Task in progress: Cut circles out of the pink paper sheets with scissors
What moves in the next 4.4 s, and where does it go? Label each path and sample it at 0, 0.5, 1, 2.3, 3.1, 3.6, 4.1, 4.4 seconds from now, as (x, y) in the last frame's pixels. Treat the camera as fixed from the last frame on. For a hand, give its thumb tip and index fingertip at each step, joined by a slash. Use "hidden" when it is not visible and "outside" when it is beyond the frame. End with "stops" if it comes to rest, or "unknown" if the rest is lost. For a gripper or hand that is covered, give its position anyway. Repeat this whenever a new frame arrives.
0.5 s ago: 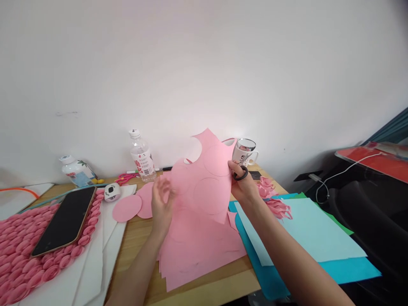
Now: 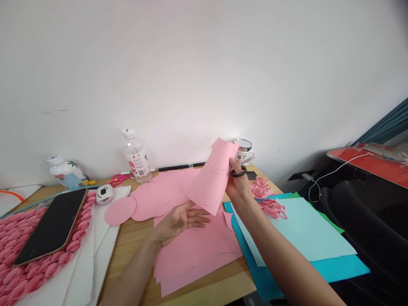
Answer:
pink paper sheet with drawn circles: (212, 177) (173, 174) (163, 180) (167, 186) (168, 185) (169, 184) stops
black-handled scissors: (237, 172) (206, 202) (195, 206) (202, 202) stops
left hand: (187, 215)/(205, 204) (177, 178)/(168, 171) (177, 189)/(167, 181) (188, 195)/(177, 189) (192, 196)/(179, 188) (189, 195)/(178, 190) (188, 196)/(178, 188) (187, 199)/(176, 189)
right hand: (230, 159)/(236, 164) (196, 207)/(197, 201) (186, 218)/(191, 214) (192, 210)/(200, 207) (193, 212)/(201, 211) (192, 212)/(201, 212) (191, 212)/(198, 212) (192, 214)/(199, 209)

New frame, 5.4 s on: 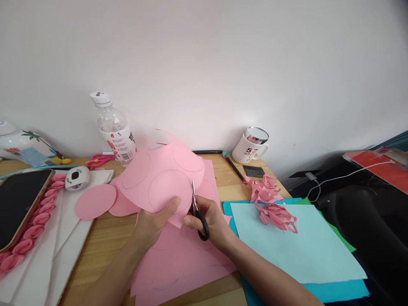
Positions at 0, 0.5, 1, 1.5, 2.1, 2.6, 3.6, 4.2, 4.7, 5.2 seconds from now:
pink paper sheet with drawn circles: (162, 173) (162, 174) (164, 175) (163, 175) (164, 175) (163, 176) (185, 178) (188, 179) stops
left hand: (179, 196)/(170, 181) (181, 197)/(174, 181) (180, 199)/(175, 182) (179, 200)/(176, 182) (176, 201)/(176, 185) (177, 203)/(176, 184) (181, 196)/(183, 203) (184, 199)/(181, 194) stops
right hand: (180, 226)/(190, 216) (180, 227)/(190, 215) (179, 228)/(190, 211) (179, 225)/(188, 212) (179, 226)/(188, 212) (178, 226)/(189, 214) (176, 219)/(186, 211) (179, 217)/(184, 203) (179, 218)/(183, 205) (180, 217)/(185, 208)

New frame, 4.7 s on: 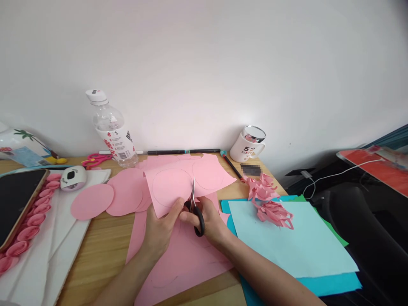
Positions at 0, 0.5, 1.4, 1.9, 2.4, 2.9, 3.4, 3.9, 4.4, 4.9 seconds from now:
left hand: (184, 199)/(179, 190) (185, 200)/(179, 190) (182, 198)/(179, 194) (182, 197)/(177, 195) (180, 198)/(177, 198) (178, 193)/(177, 193) (179, 199)/(177, 203) (182, 200)/(178, 202) (182, 200)/(178, 198) (182, 199)/(180, 207)
right hand: (177, 216)/(181, 204) (178, 215)/(184, 207) (177, 212)/(186, 208) (179, 212)/(188, 210) (178, 214)/(188, 215) (174, 219)/(185, 216) (176, 220)/(181, 213) (177, 219)/(185, 214) stops

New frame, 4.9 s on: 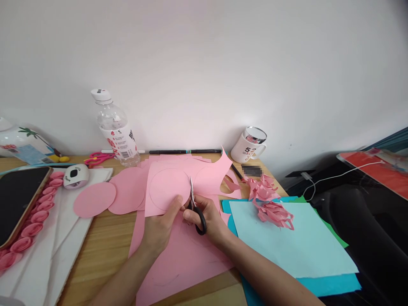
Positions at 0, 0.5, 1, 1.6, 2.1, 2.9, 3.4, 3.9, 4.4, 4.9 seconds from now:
left hand: (184, 197)/(182, 206) (181, 195)/(178, 204) (183, 197)/(182, 211) (186, 201)/(182, 214) (186, 202)/(182, 213) (183, 199)/(180, 211) (181, 197)/(179, 211) (184, 199)/(182, 213) (182, 198)/(178, 196) (183, 199)/(175, 208)
right hand: (181, 214)/(187, 213) (180, 214)/(188, 216) (174, 222)/(186, 216) (178, 230)/(187, 215) (179, 225)/(187, 215) (179, 223)/(186, 217) (178, 223)/(185, 218) (180, 226)/(187, 217) (181, 224)/(187, 219) (179, 223)/(189, 222)

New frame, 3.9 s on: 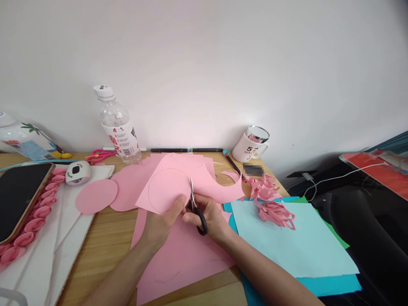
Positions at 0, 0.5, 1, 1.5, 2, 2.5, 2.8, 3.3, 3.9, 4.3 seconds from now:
left hand: (185, 197)/(183, 210) (184, 196)/(179, 194) (185, 197)/(176, 206) (183, 193)/(181, 200) (186, 196)/(181, 197) (188, 198)/(180, 190) (189, 198)/(180, 193) (185, 198)/(174, 200) (183, 194)/(174, 196) (182, 192)/(175, 183)

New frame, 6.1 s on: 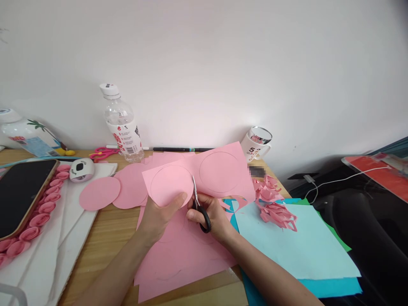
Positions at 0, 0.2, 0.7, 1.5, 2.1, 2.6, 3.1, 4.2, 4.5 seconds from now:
pink paper sheet with drawn circles: (200, 173) (200, 173) (201, 176) (205, 182) stops
left hand: (187, 195)/(181, 181) (187, 197)/(180, 183) (186, 192)/(180, 183) (190, 196)/(183, 180) (190, 197)/(182, 180) (190, 197)/(183, 180) (189, 198)/(182, 179) (185, 192)/(178, 191) (188, 195)/(184, 191)

